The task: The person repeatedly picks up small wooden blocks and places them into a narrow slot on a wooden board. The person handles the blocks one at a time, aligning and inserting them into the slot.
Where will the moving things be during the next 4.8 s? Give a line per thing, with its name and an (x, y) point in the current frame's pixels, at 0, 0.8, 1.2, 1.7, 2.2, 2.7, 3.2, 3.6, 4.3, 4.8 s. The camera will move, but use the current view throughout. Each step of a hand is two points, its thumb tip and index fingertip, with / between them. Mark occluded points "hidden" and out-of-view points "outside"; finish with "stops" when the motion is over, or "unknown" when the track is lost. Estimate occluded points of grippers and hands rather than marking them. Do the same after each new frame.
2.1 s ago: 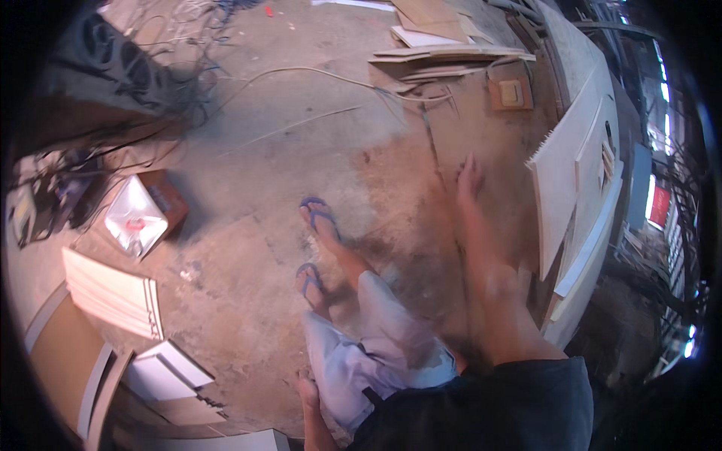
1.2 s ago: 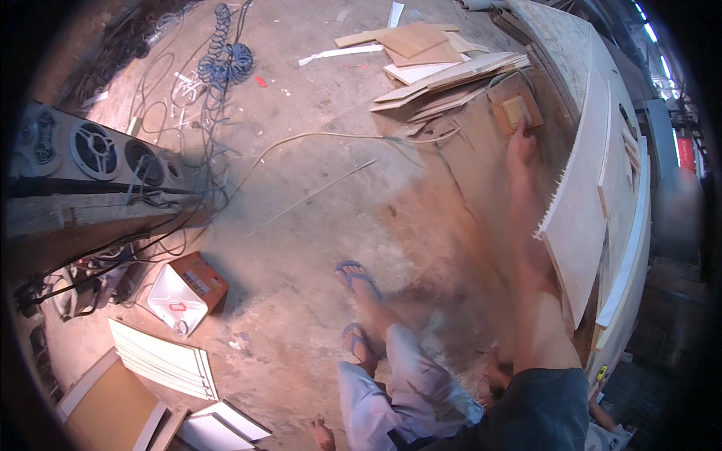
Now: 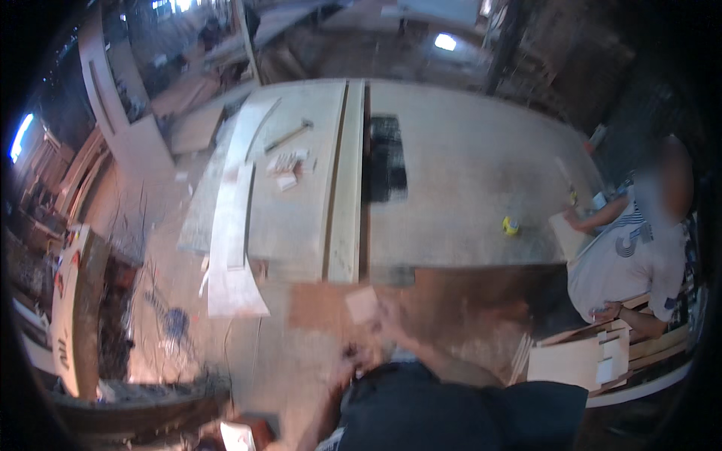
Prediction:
small plywood block: (362, 304) (386, 253) (381, 249) (390, 204) (372, 189) (373, 190) (367, 185) (367, 185) (367, 171) (368, 167)
left hand: (369, 351)/(364, 348) (382, 264)/(377, 241) (378, 263)/(362, 231) (369, 227)/(342, 201) (360, 200)/(352, 170) (360, 203)/(354, 175) (358, 194)/(359, 173) (355, 192)/(358, 178) (355, 179)/(357, 164) (356, 173)/(358, 159)
right hand: (373, 305)/(369, 300) (399, 257)/(395, 244) (393, 274)/(397, 239) (395, 218)/(402, 198) (384, 201)/(385, 178) (382, 200)/(383, 181) (378, 195)/(377, 177) (378, 193)/(377, 177) (378, 178)/(377, 164) (378, 174)/(377, 159)

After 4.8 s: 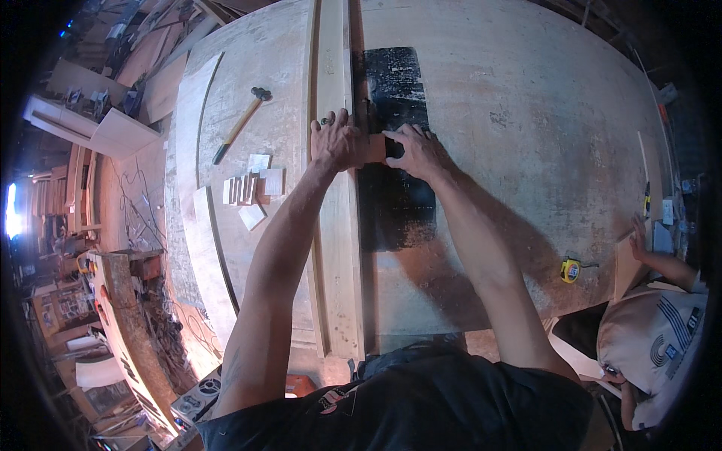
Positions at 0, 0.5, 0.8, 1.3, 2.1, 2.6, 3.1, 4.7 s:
small plywood block: (373, 148) (373, 145) (375, 179) (387, 233) (374, 200) (374, 198) (373, 170) (370, 270)
left hand: (355, 162)/(356, 133) (357, 156)/(354, 127) (359, 190)/(354, 161) (385, 248)/(384, 230) (361, 216)/(357, 177) (357, 207)/(357, 182) (355, 176)/(353, 154) (374, 274)/(369, 249)
right hand: (389, 161)/(387, 132) (389, 159)/(387, 130) (393, 191)/(390, 162) (387, 245)/(394, 198) (390, 209)/(388, 176) (390, 206)/(390, 176) (392, 182)/(390, 151) (389, 273)/(398, 252)

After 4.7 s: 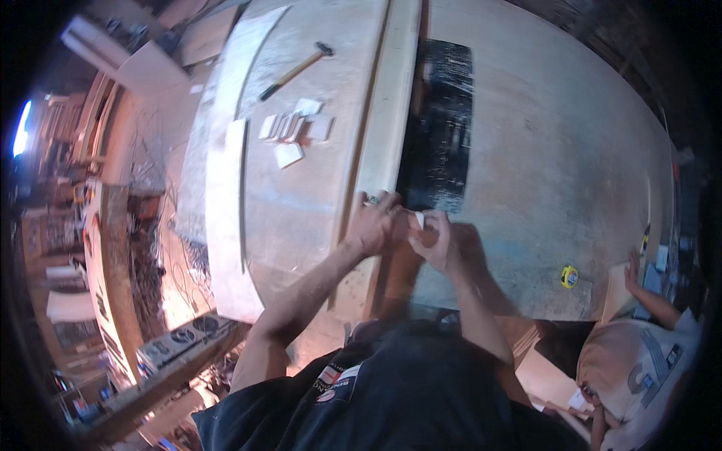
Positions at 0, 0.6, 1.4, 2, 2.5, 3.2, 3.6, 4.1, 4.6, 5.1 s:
small plywood block: (399, 220) (292, 215) stops
small plywood block: (289, 154) (289, 154) (405, 191) (417, 184) (408, 175) (407, 171) (410, 147) (412, 130) (414, 120) (416, 117)
tiny plywood offcut: (419, 220) (470, 227) stops
left hand: (394, 233)/(395, 208) (306, 180)/(274, 166) (415, 211)/(388, 191) (401, 212)/(382, 186) (395, 197)/(385, 164) (390, 175)/(396, 153) (393, 149)/(397, 127) (393, 139)/(399, 114) (397, 124)/(403, 103) (398, 124)/(404, 97)
right hand: (412, 232)/(423, 214) (484, 225)/(499, 213) (415, 219)/(419, 177) (433, 199)/(439, 172) (423, 191)/(425, 161) (421, 188)/(424, 159) (423, 163)/(425, 136) (427, 146)/(430, 119) (428, 136)/(432, 112) (430, 133)/(432, 109)

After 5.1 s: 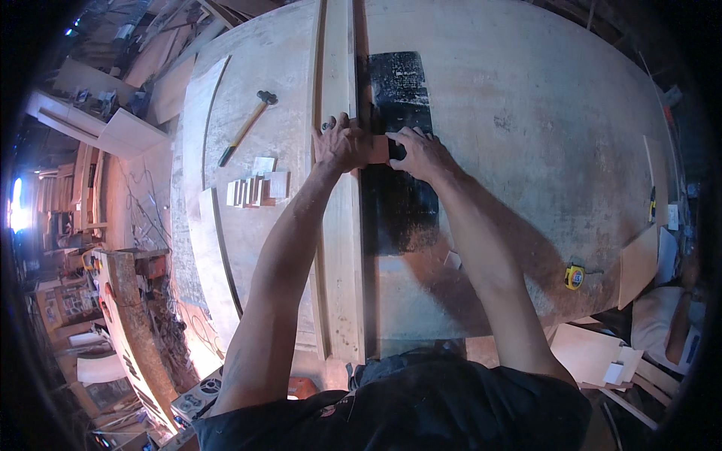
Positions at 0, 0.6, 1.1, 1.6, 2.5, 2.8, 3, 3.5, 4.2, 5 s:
small plywood block: (377, 149) (378, 171) (379, 254) (376, 218) (377, 197) (377, 179) (377, 170) (376, 159) (377, 149) (350, 280)
left hand: (359, 162)/(360, 130) (358, 174)/(357, 151) (372, 261)/(383, 246) (360, 236)/(343, 207) (361, 202)/(360, 179) (363, 177)/(357, 154) (360, 180)/(360, 154) (360, 161)/(360, 142) (363, 147)/(360, 129) (354, 259)/(344, 238)
right hand: (394, 163)/(391, 135) (395, 184)/(391, 154) (386, 259)/(395, 211) (396, 225)/(398, 191) (396, 205)/(396, 176) (396, 191)/(396, 161) (395, 183)/(395, 153) (396, 173)/(396, 143) (396, 164)/(396, 136) (434, 246)/(446, 233)

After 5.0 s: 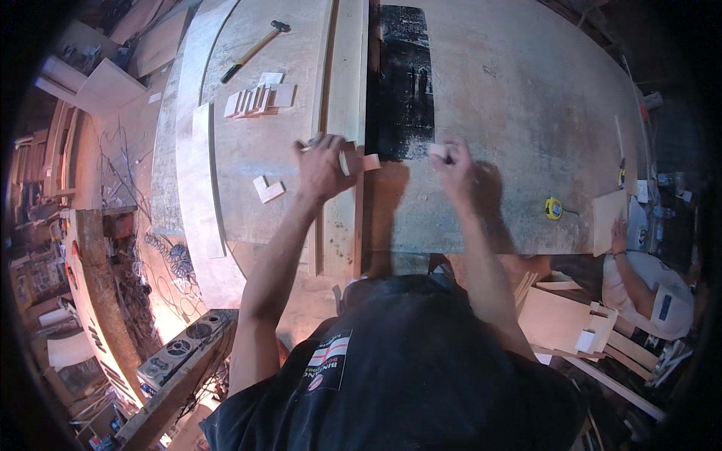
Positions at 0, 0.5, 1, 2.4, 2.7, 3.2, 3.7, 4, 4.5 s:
small plywood block: (361, 162) (261, 190) (270, 182) stops
small plywood block: hidden hidden (244, 109) (395, 170) (393, 145) (376, 126) (376, 125) (376, 117) (376, 93)
tiny plywood offcut: (438, 150) (473, 172) (489, 178) stops
left hand: (351, 168)/(345, 146) (269, 203)/(253, 175) (267, 118)/(259, 114) (396, 190)/(377, 149) (393, 167)/(380, 159) (362, 145)/(349, 125) (361, 134)/(364, 116) (361, 123)/(362, 107) (360, 106)/(362, 82)
right hand: (431, 157)/(441, 147) (468, 181)/(474, 169) (489, 186)/(496, 176) (402, 190)/(410, 156) (395, 166)/(408, 138) (395, 141)/(398, 112) (393, 140)/(393, 113) (393, 131)/(391, 104) (394, 107)/(390, 81)

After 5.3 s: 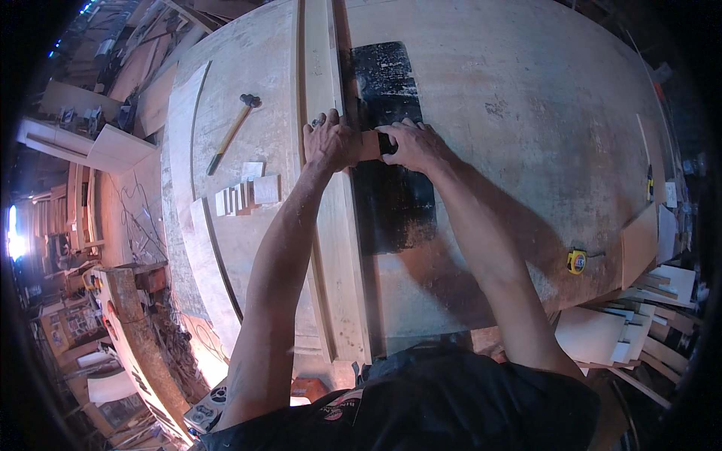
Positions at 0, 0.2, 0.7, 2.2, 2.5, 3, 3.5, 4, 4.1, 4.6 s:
small plywood block: (367, 145) (368, 146) (382, 211) (371, 193) (372, 192) (371, 184) (369, 165) (367, 155) (367, 151) (369, 144)
left hand: (349, 159)/(347, 129) (349, 161)/(347, 133) (370, 237)/(372, 220) (361, 213)/(354, 183) (357, 205)/(355, 182) (355, 201)/(354, 178) (353, 173)/(353, 159) (350, 170)/(352, 148) (349, 167)/(352, 145) (345, 162)/(350, 140)
right hand: (387, 159)/(381, 128) (388, 160)/(382, 129) (390, 241)/(392, 185) (393, 207)/(388, 176) (392, 205)/(388, 174) (390, 197)/(387, 166) (388, 178)/(385, 146) (387, 166)/(384, 136) (387, 163)/(383, 133) (386, 156)/(383, 126)

